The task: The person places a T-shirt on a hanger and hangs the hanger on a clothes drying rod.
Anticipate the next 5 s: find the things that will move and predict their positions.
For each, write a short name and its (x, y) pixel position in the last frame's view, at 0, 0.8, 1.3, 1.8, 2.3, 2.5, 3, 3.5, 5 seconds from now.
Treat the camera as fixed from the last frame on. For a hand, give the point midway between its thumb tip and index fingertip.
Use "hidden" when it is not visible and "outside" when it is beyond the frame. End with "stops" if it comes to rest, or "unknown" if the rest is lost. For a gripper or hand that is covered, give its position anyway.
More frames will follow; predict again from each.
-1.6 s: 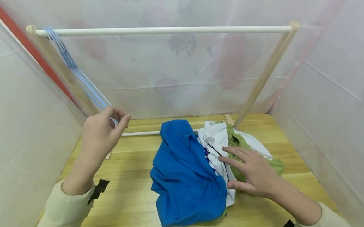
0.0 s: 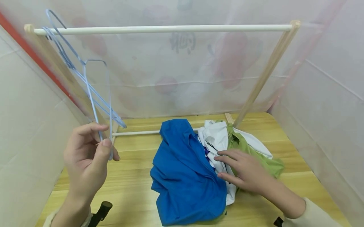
blue T-shirt: (187, 174) (187, 174) (187, 174) (187, 174) (185, 174) (182, 175) (178, 167) (177, 166) (179, 175)
light blue wire hanger: (97, 91) (108, 100) (122, 100) (125, 105) (134, 111) (138, 115) (144, 119) (146, 124) (141, 132)
left hand: (107, 136) (104, 137) (113, 150) (112, 136) (119, 143) (123, 146) (127, 151) (129, 154) (125, 160)
right hand: (219, 170) (216, 177) (218, 179) (217, 181) (213, 179) (201, 184) (174, 204) (174, 197) (167, 145)

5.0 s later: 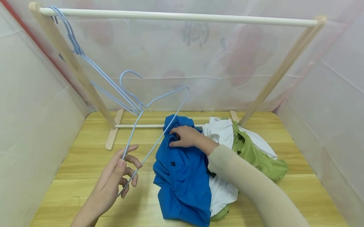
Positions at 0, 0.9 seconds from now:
right hand: (171, 140) (185, 141)

